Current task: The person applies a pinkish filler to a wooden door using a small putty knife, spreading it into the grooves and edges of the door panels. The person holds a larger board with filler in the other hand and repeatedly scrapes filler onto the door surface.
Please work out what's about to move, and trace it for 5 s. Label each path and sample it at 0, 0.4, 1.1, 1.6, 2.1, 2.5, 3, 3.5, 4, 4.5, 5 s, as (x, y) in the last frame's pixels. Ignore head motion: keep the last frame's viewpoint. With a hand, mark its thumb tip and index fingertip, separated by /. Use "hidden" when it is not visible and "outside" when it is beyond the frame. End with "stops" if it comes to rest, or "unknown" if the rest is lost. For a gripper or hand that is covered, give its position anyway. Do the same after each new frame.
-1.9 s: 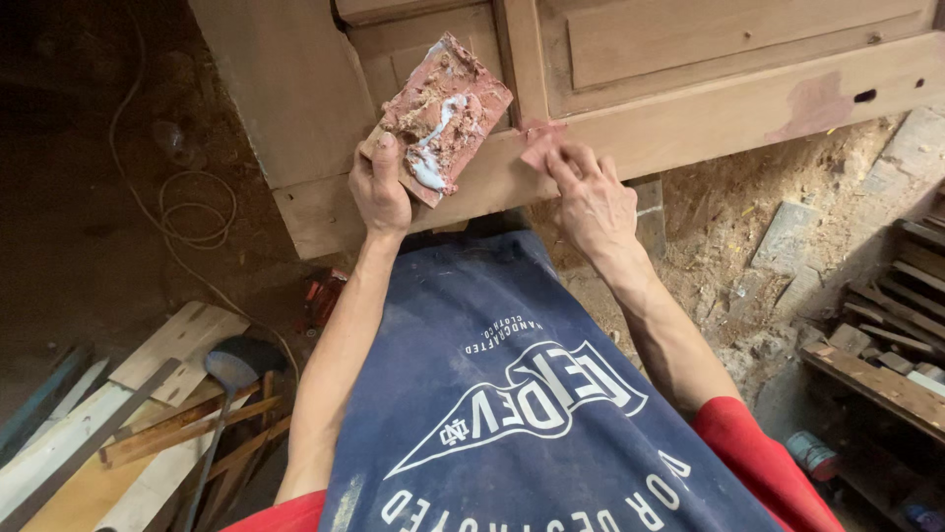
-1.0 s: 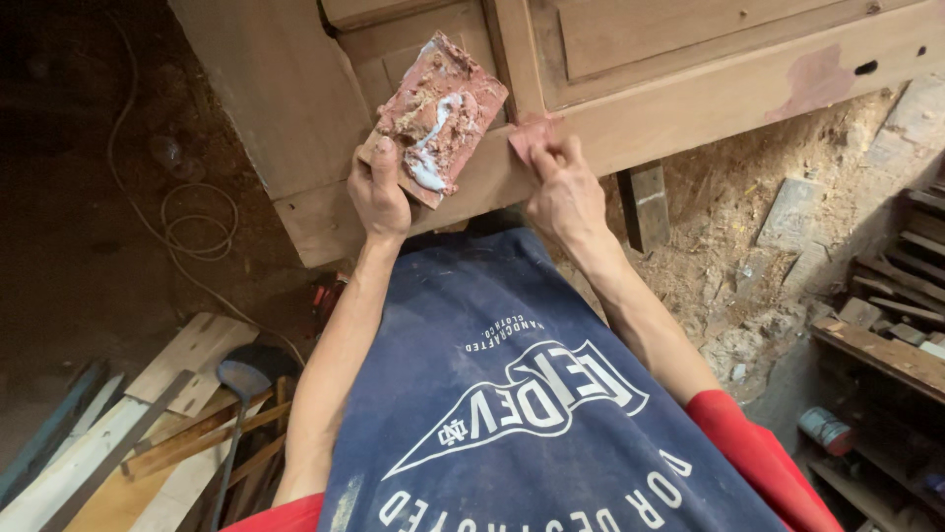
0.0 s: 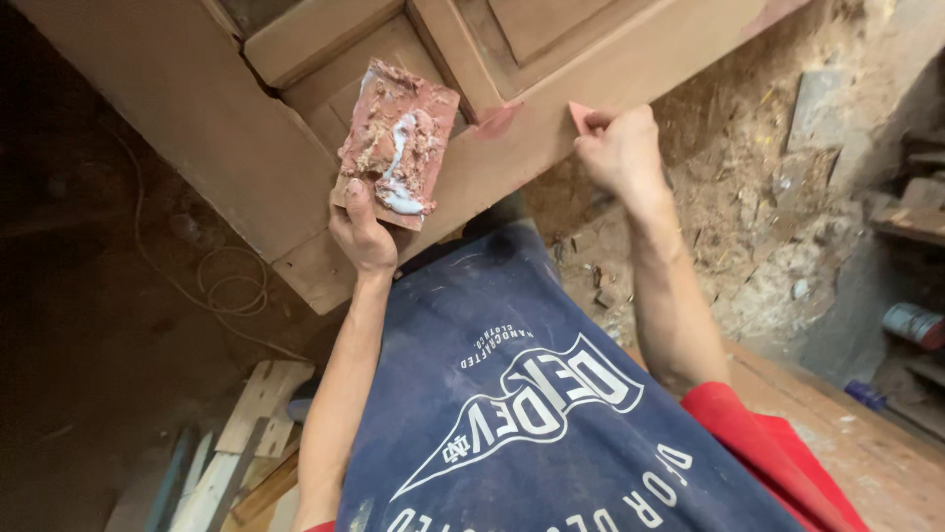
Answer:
wooden board with pink filler: (396, 143) (396, 146) (397, 197) (387, 318) (293, 319) (178, 283) (158, 210) (179, 184) (152, 187) (172, 185) (175, 191)
small putty knife: (583, 120) (506, 203) (462, 242) (437, 351) (419, 307) (337, 227) (321, 221) (187, 249) (253, 252) (332, 244) (310, 260)
left hand: (353, 185)/(360, 167) (358, 185)/(359, 166) (364, 238)/(365, 221) (352, 356)/(353, 339) (250, 368)/(251, 338) (117, 327)/(132, 280) (89, 252)/(108, 218) (104, 204)/(143, 217) (79, 212)/(121, 193) (97, 227)/(131, 198) (105, 233)/(135, 196)
right hand: (572, 118)/(571, 120) (508, 221)/(499, 196) (481, 270)/(471, 244) (458, 370)/(446, 355) (439, 330)/(428, 304) (361, 265)/(338, 232) (338, 262)/(333, 245) (219, 275)/(196, 254) (285, 284)/(254, 253) (347, 288)/(330, 256) (322, 288)/(307, 257)

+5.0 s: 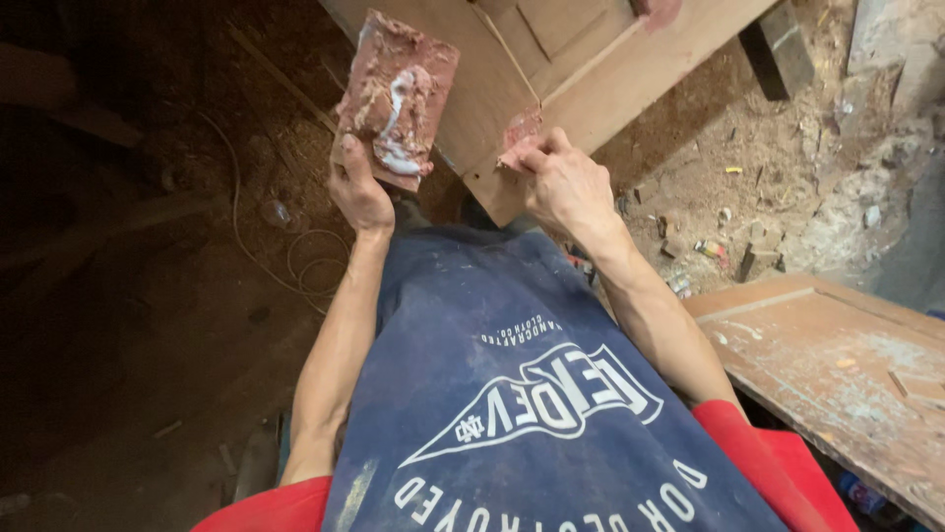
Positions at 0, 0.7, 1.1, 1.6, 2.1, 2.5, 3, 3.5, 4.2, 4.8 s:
small putty knife: (520, 157) (474, 175) (524, 135) (522, 128) (483, 169) (505, 169) (471, 175) (497, 192) (526, 125) (527, 208)
right hand: (532, 183)/(514, 155) (486, 206)/(474, 183) (540, 170)/(527, 136) (520, 143)/(521, 134) (505, 202)/(487, 173) (515, 195)/(508, 174) (486, 211)/(467, 188) (508, 207)/(487, 184) (526, 143)/(517, 134) (535, 231)/(527, 211)

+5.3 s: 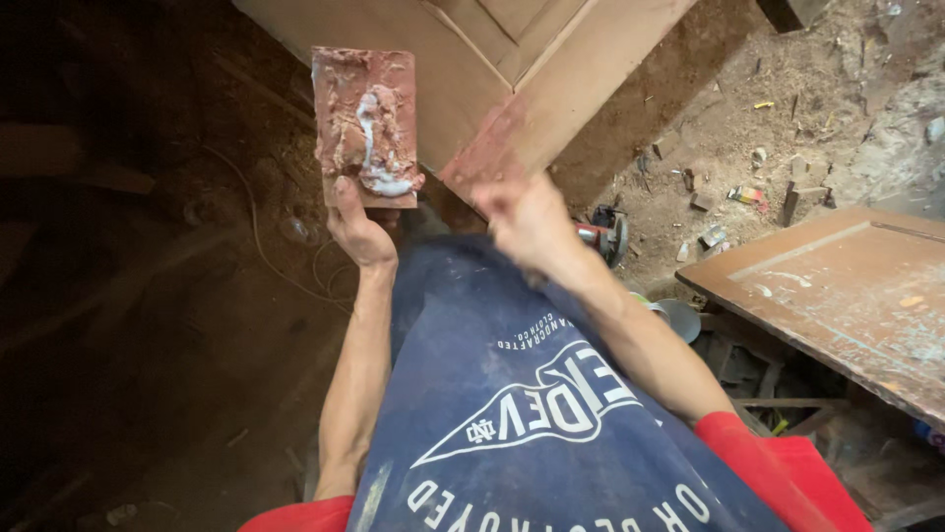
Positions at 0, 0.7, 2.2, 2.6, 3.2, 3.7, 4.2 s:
wooden board with pink filler: (366, 127) (393, 151) (484, 124) (442, 64) (429, 54) stops
small putty knife: (492, 198) (614, 97) (627, 86) (641, 131) (612, 132) (541, 89) (524, 111)
left hand: (339, 181)/(349, 155) (378, 203)/(381, 169) (469, 176)/(461, 152) (417, 119)/(421, 89) (396, 109)/(397, 72) (390, 112)/(386, 73) (392, 113)/(390, 82)
right hand: (490, 208)/(481, 199) (603, 128)/(617, 100) (635, 97)/(632, 111) (651, 139)/(657, 131) (630, 146)/(629, 136) (572, 109)/(554, 83) (564, 138)/(536, 115)

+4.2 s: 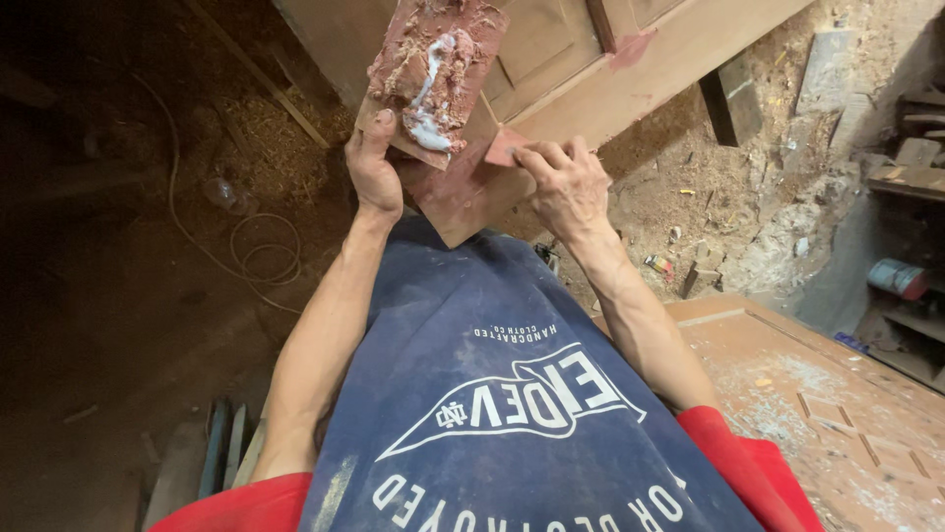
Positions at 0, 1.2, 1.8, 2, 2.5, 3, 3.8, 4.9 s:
small putty knife: (509, 149) (522, 132) (517, 144) (513, 137) (508, 145) (523, 158) (519, 161) (571, 189)
right hand: (539, 185)/(520, 157) (546, 138)/(532, 130) (539, 170)/(535, 145) (537, 148)/(526, 134) (537, 162)/(526, 145) (545, 167)/(530, 118) (526, 195)/(519, 127) (581, 209)/(580, 182)

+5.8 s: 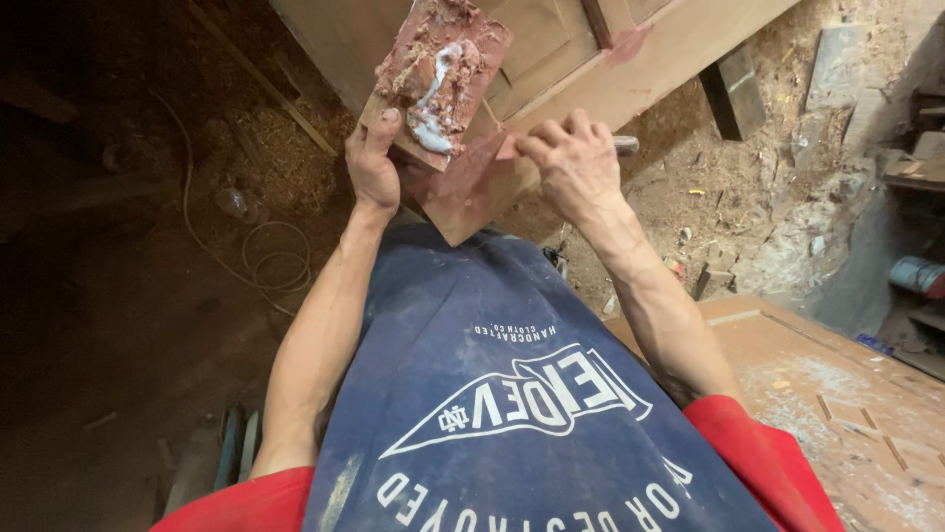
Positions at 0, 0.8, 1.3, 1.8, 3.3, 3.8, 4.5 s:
wooden board with pink filler: (437, 81) (431, 73) (443, 76) (437, 83) (356, 150) (372, 159) (422, 120)
small putty knife: (515, 146) (516, 133) (621, 161) (578, 162) (522, 97) (513, 99) (606, 149)
left hand: (389, 115)/(392, 82) (378, 111)/(388, 84) (393, 114)/(398, 77) (390, 115)/(395, 78) (327, 214)/(346, 185) (351, 222)/(364, 194) (382, 165)/(391, 142)
right hand: (536, 182)/(519, 146) (538, 146)/(521, 126) (613, 193)/(619, 151) (584, 177)/(572, 160) (537, 91)/(536, 84) (528, 89)/(513, 80) (606, 164)/(615, 129)

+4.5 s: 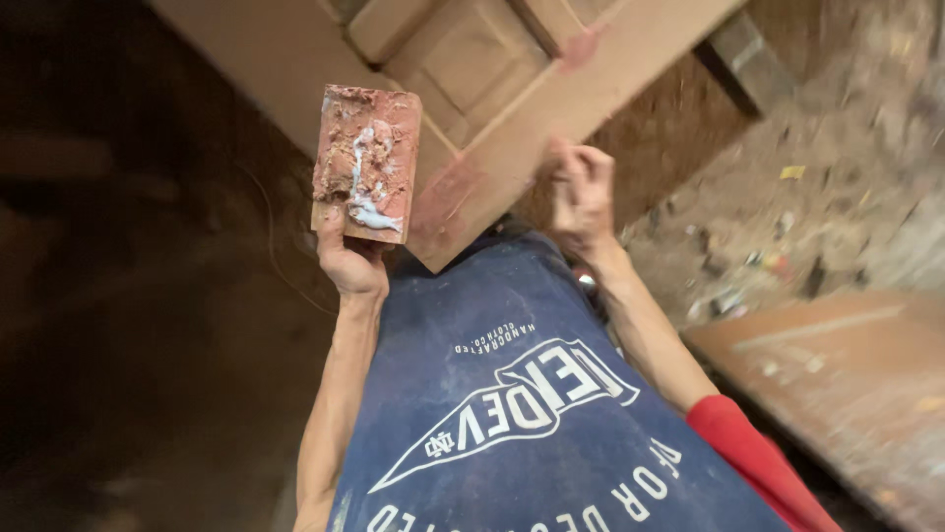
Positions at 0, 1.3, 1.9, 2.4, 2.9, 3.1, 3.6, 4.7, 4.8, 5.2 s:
wooden board with pink filler: (366, 164) (395, 160) (365, 116) (369, 112) (373, 113) (372, 113) (373, 116) (383, 117) stops
small putty knife: (558, 160) (569, 214) (524, 83) (565, 67) (582, 101) (594, 110) (598, 113) (588, 137) (595, 96) (560, 78)
left hand: (327, 210)/(345, 187) (352, 206)/(361, 173) (328, 156)/(336, 122) (326, 153)/(334, 119) (333, 158)/(343, 134) (332, 158)/(345, 133) (332, 154)/(338, 120) (343, 157)/(351, 129) stops
right hand: (565, 174)/(561, 139) (589, 197)/(592, 183) (524, 113)/(539, 71) (598, 78)/(566, 27) (600, 89)/(555, 47) (617, 95)/(581, 54) (606, 129)/(609, 96) (583, 161)/(584, 145) (587, 128)/(595, 101) (579, 117)/(565, 73)

